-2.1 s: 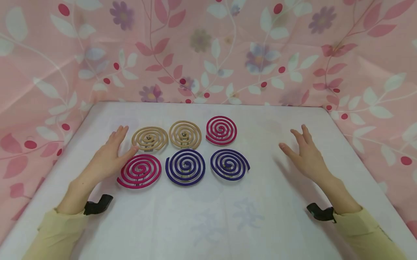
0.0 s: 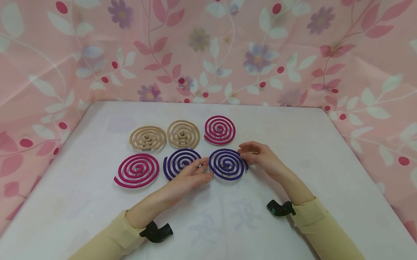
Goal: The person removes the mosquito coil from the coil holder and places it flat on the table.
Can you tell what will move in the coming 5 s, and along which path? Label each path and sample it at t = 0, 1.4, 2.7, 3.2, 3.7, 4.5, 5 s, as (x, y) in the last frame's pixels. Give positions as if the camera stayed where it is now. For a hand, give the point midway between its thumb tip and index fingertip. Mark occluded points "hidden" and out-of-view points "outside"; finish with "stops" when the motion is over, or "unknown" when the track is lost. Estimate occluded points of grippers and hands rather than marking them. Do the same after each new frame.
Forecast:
purple mosquito coil: (227, 165) (228, 163) (253, 127) (260, 110) (257, 114) (258, 120) (257, 124)
left hand: (209, 168) (208, 166) (231, 125) (241, 107) (242, 114) (244, 124) (246, 127)
right hand: (240, 150) (235, 154) (265, 118) (277, 105) (272, 110) (273, 117) (271, 122)

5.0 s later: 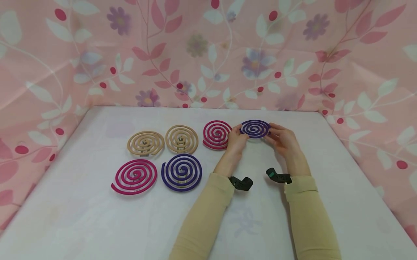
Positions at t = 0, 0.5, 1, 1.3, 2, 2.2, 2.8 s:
left hand: (244, 131) (245, 131) (246, 131) (246, 132) (246, 132) (246, 132) (222, 119)
right hand: (269, 126) (270, 127) (270, 127) (269, 129) (269, 129) (269, 129) (261, 115)

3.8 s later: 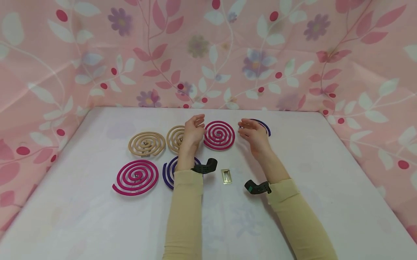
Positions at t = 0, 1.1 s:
right hand: (241, 123) (233, 131)

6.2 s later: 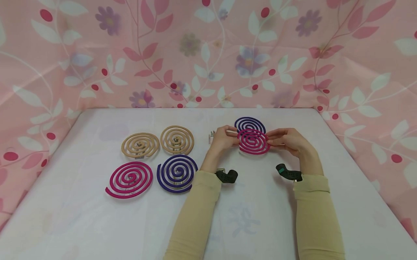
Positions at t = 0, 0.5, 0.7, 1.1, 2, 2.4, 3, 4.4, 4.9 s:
magenta mosquito coil: (253, 142) (256, 147) (257, 149) (258, 151) (257, 147) (256, 145) stops
left hand: (238, 136) (239, 140) (240, 141) (240, 142) (241, 140) (240, 139) (239, 139) (240, 136) (214, 148)
right hand: (267, 138) (268, 141) (269, 142) (270, 144) (269, 140) (268, 136) (267, 136) (267, 124) (244, 112)

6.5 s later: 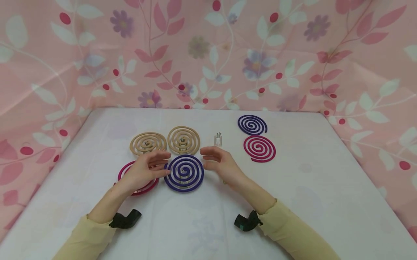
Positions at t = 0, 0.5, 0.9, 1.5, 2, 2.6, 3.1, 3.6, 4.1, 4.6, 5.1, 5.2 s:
purple mosquito coil: (184, 173) (184, 173) (184, 173) (184, 172) (184, 170) (186, 164) (194, 158) (226, 151) (257, 144) (265, 148) (267, 153) (267, 154)
left hand: (168, 164) (169, 167) (170, 168) (169, 167) (169, 165) (168, 159) (174, 154) (205, 146) (237, 136) (246, 147) (248, 150) (249, 151)
right hand: (200, 158) (197, 168) (197, 168) (197, 166) (198, 164) (200, 158) (209, 151) (242, 145) (272, 136) (280, 138) (281, 145) (281, 146)

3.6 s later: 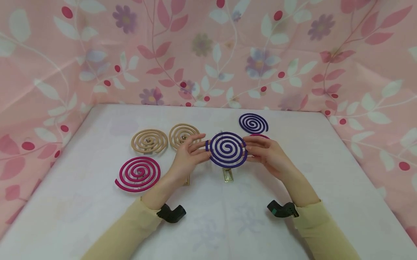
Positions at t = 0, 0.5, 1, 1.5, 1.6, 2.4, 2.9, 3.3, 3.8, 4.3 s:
purple mosquito coil: (227, 149) (258, 143) (266, 148) (268, 152) (269, 153) (270, 159) (273, 164) (272, 168) (271, 171) (270, 176)
left hand: (207, 144) (239, 135) (247, 146) (249, 149) (250, 150) (253, 155) (256, 159) (255, 163) stops
right hand: (244, 144) (274, 135) (281, 138) (282, 144) (283, 145) (282, 150) (283, 154) (282, 156) (281, 160) (279, 164)

